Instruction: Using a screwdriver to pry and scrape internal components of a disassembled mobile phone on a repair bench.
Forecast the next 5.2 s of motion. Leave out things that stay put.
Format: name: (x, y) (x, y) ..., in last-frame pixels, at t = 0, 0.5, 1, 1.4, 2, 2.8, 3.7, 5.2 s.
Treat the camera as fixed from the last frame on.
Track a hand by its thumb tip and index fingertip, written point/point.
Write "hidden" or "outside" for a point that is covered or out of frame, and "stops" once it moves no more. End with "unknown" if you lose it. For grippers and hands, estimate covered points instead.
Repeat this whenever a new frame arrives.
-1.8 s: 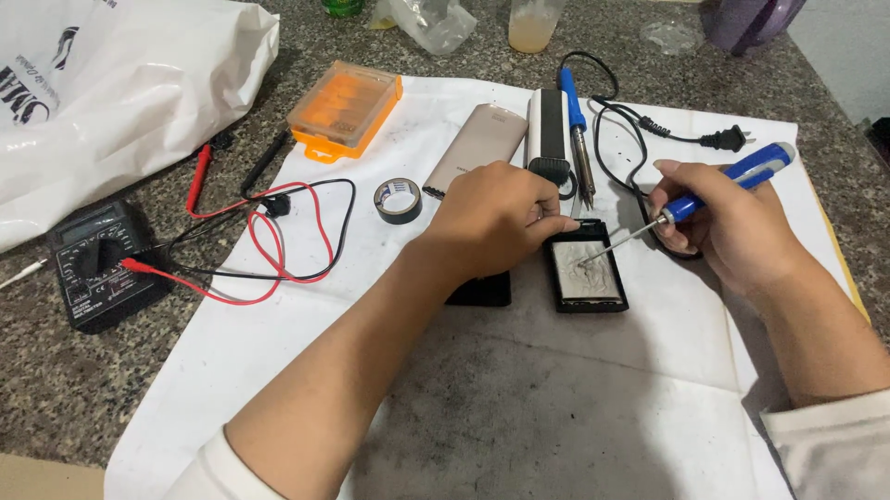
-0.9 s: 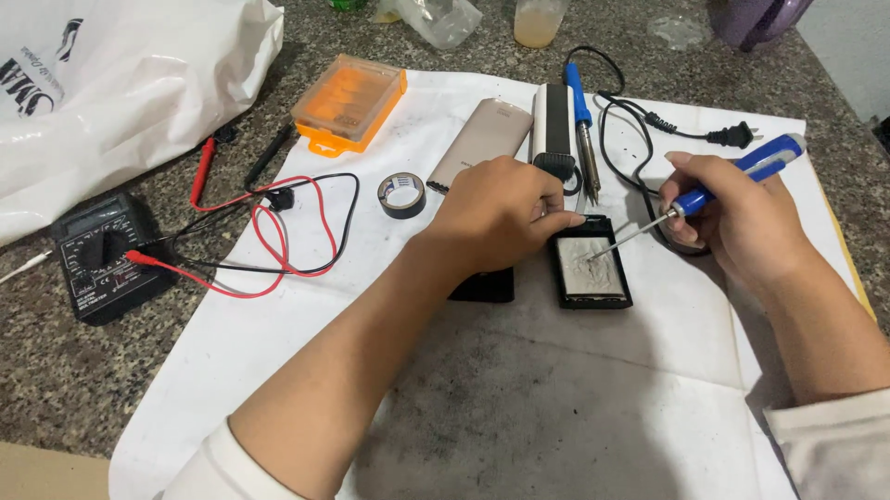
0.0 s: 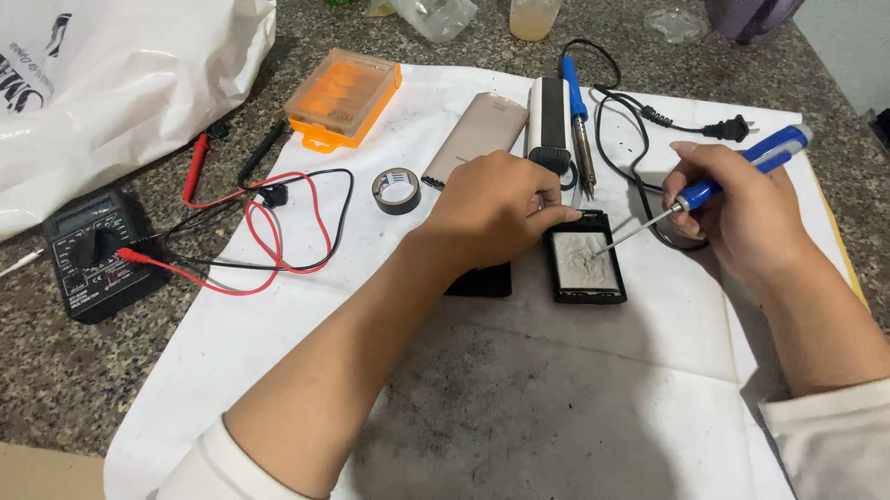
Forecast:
left hand: (576, 213)/(544, 218) (581, 211)/(545, 219) (570, 165)/(534, 191) (568, 217)/(520, 196) (599, 200)/(562, 180) (621, 211)/(568, 215) (616, 205)/(561, 215) (616, 208)/(557, 221)
right hand: (680, 144)/(672, 192) (678, 147)/(671, 194) (685, 152)/(679, 193) (688, 152)/(686, 187) (688, 146)/(678, 192) (683, 142)/(673, 187) (689, 133)/(670, 188) (693, 127)/(677, 183)

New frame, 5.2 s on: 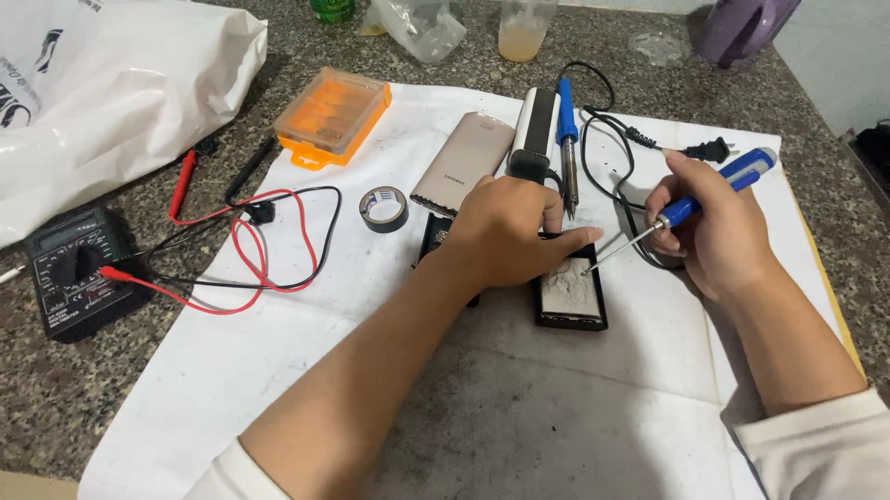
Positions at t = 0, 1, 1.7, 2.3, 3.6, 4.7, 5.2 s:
right hand: (672, 153)/(657, 207) (669, 156)/(651, 209) (676, 153)/(662, 209) (672, 156)/(660, 209) (666, 160)/(657, 214) (668, 154)/(656, 212) (646, 169)/(649, 214)

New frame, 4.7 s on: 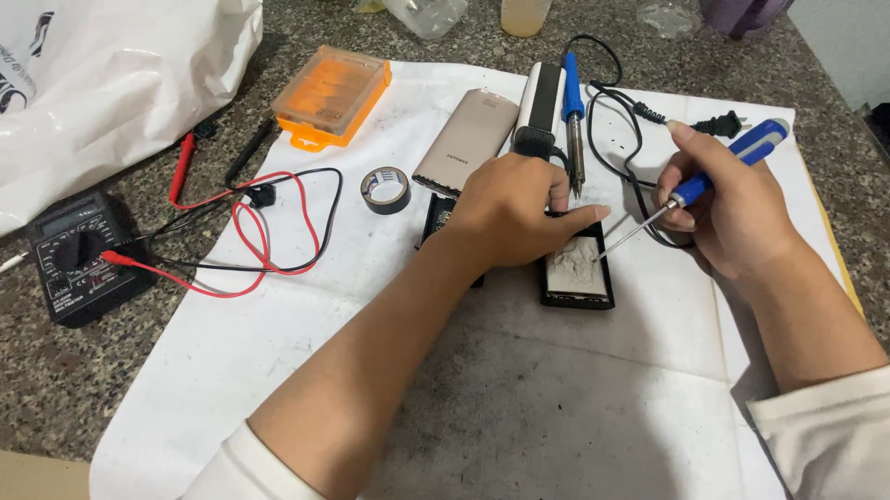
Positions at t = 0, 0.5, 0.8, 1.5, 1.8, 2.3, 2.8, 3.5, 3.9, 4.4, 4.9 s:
blue and grey screwdriver: (702, 182) (690, 186) (689, 186) (695, 182) (682, 188) (681, 189) (680, 188) (675, 193) stops
right hand: (679, 125)/(665, 186) (656, 141)/(658, 188) (655, 141)/(660, 189) (660, 136)/(661, 189) (643, 150)/(649, 195) (643, 150)/(647, 193) (642, 148)/(648, 195) (636, 158)/(647, 197) (635, 159)/(644, 200) (633, 160)/(647, 198) (632, 169)/(644, 198)

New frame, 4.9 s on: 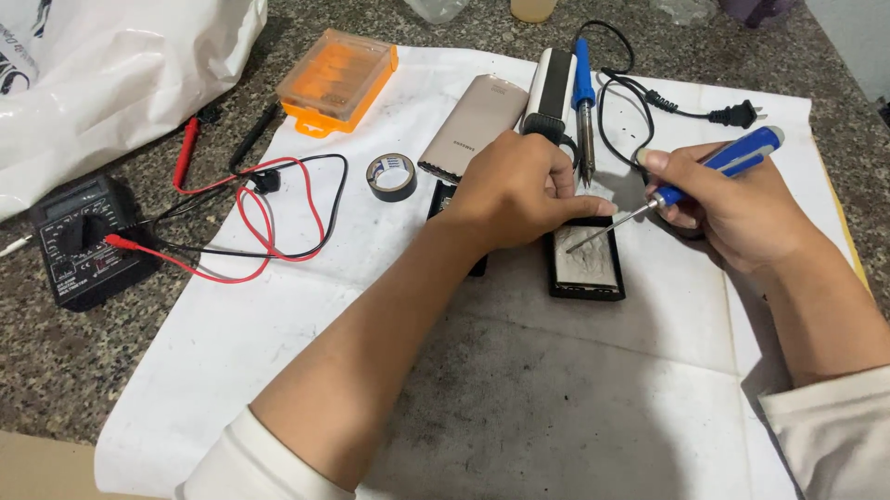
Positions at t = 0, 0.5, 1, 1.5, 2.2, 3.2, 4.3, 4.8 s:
left hand: (618, 213)/(555, 214) (616, 212)/(556, 212) (617, 211)/(569, 196) stops
right hand: (644, 157)/(656, 188) (639, 160)/(651, 187) (640, 159)/(652, 188) (650, 158)/(658, 191) (633, 167)/(662, 196) (643, 164)/(660, 197) (626, 176)/(658, 209) (629, 174)/(658, 207)

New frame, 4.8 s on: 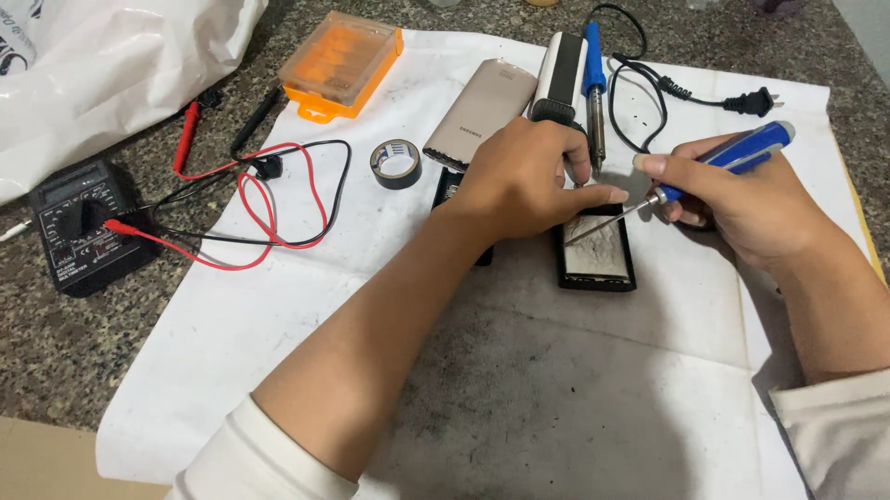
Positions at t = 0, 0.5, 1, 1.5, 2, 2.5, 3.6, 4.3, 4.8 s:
right hand: (642, 160)/(671, 195) (639, 165)/(676, 199) (649, 168)/(689, 202) (652, 171)/(688, 201) (652, 172)/(690, 202) (652, 171)/(684, 199) (654, 170)/(695, 202) stops

